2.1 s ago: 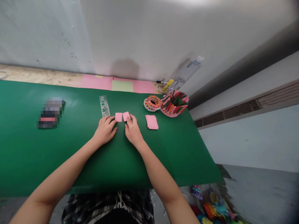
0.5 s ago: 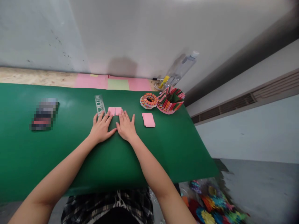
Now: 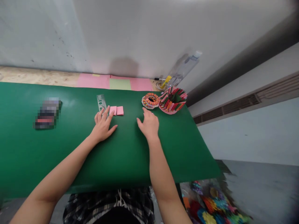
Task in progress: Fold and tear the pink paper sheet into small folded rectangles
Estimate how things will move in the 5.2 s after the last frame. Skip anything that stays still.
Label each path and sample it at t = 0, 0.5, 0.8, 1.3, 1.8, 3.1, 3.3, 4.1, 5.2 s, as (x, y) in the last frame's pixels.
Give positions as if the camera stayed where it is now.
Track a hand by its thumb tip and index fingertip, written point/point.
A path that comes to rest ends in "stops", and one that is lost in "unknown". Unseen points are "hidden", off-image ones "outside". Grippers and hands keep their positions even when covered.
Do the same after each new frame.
pink paper piece: (150, 120) (150, 120) (150, 120) (154, 113) (121, 119) (116, 125) stops
left hand: (116, 124)/(115, 111) (114, 124)/(115, 115) (113, 122)/(114, 115) (112, 121)/(113, 113) (118, 125)/(117, 115) (118, 124)/(116, 122) stops
right hand: (139, 118)/(143, 107) (152, 126)/(149, 120) (152, 126)/(149, 122) (156, 116)/(153, 116) (125, 121)/(123, 120) (119, 126)/(121, 121) (118, 126)/(119, 123) stops

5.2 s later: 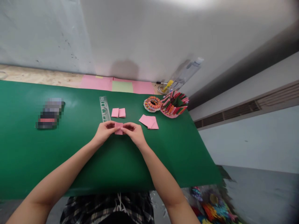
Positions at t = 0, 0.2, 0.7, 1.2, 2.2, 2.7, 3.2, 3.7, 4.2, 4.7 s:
pink paper piece: (119, 128) (119, 129) (121, 129) (120, 129) (121, 129) (122, 127) (122, 125) (131, 114) (130, 112) (130, 112)
left hand: (122, 128)/(119, 125) (122, 128)/(119, 125) (122, 129)/(119, 126) (120, 127)/(117, 124) (119, 126)/(116, 120) (121, 128)/(117, 123) (122, 128)/(117, 122) (117, 126)/(115, 120) (117, 127)/(116, 122) (118, 127)/(117, 123)
right hand: (120, 129)/(122, 127) (121, 128)/(122, 127) (123, 128)/(124, 126) (123, 128)/(124, 126) (123, 128)/(123, 126) (125, 126)/(125, 124) (125, 124)/(126, 121) (133, 116)/(133, 116) (131, 118)/(130, 114) (148, 123)/(151, 119)

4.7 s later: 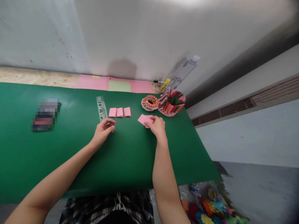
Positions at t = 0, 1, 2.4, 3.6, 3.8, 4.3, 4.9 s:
pink paper piece: (145, 120) (118, 124) (114, 128) (115, 129) (115, 129) (115, 130) (118, 129)
left hand: (116, 127)/(114, 123) (120, 129)/(119, 119) (119, 128)/(115, 124) stops
right hand: (146, 122)/(149, 119) (121, 127)/(118, 127) (119, 129)/(120, 127) (119, 129)/(120, 127) (119, 129)/(120, 127) (119, 128)/(121, 125) (121, 128)/(122, 124)

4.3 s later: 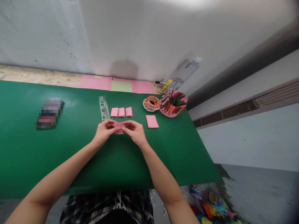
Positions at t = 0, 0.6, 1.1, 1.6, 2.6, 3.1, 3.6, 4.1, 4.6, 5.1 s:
pink paper piece: (119, 128) (121, 128) (121, 128) (120, 129) (128, 129) (121, 124) (138, 112) stops
left hand: (121, 128)/(117, 124) (121, 127)/(116, 124) (120, 126)/(116, 122) (119, 125)/(116, 118) (124, 132)/(120, 127) (121, 128)/(116, 125) (120, 127)/(117, 126) stops
right hand: (121, 128)/(122, 124) (123, 128)/(123, 124) (122, 129)/(123, 123) (123, 129)/(123, 125) (127, 123)/(128, 124) (124, 128)/(129, 127) (139, 116)/(137, 113) (140, 116)/(138, 111) (157, 126)/(152, 117) (156, 126)/(150, 120)

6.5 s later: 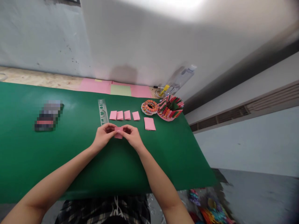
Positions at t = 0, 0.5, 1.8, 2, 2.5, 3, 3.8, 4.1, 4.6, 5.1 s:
pink paper piece: (118, 133) (119, 132) (119, 132) (119, 132) (119, 133) (119, 132) (120, 140) (121, 142) (121, 145) (117, 147)
left hand: (119, 131)/(116, 128) (119, 130)/(115, 127) (119, 130)/(115, 128) (119, 130)/(115, 128) (119, 130)/(115, 128) (118, 129)/(114, 126) (122, 135)/(118, 139) (121, 138)/(119, 143) (121, 139)/(116, 143) (119, 138)/(111, 143)
right hand: (118, 132)/(119, 130) (118, 130)/(120, 128) (118, 131)/(119, 129) (118, 131)/(119, 129) (118, 131)/(120, 129) (120, 133)/(120, 128) (119, 137)/(121, 133) (120, 139)/(121, 139) (120, 139)/(124, 144) (128, 133)/(129, 140)

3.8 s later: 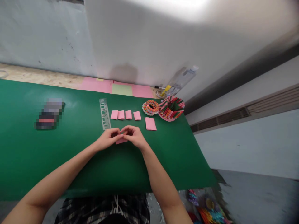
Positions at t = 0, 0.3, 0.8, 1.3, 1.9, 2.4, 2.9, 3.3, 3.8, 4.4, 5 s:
pink paper piece: (121, 139) (122, 142) (122, 144) (119, 146) (122, 144) (134, 120) (130, 121) (117, 128) stops
left hand: (124, 135)/(120, 138) (123, 137)/(120, 143) (123, 139)/(117, 143) (121, 138)/(113, 142) (121, 139)/(115, 143) (118, 131)/(115, 136) (118, 132)/(117, 127) (114, 130)/(112, 122) (110, 130)/(111, 120) (111, 130)/(111, 120) (115, 129)/(114, 120)
right hand: (120, 136)/(122, 132) (121, 138)/(123, 138) (122, 139)/(126, 144) (130, 133)/(131, 139) (125, 138)/(130, 141) (136, 123)/(135, 127) (131, 123)/(132, 122) (119, 135)/(116, 131) (116, 138)/(114, 130) (120, 133)/(121, 121) (151, 128)/(147, 126)

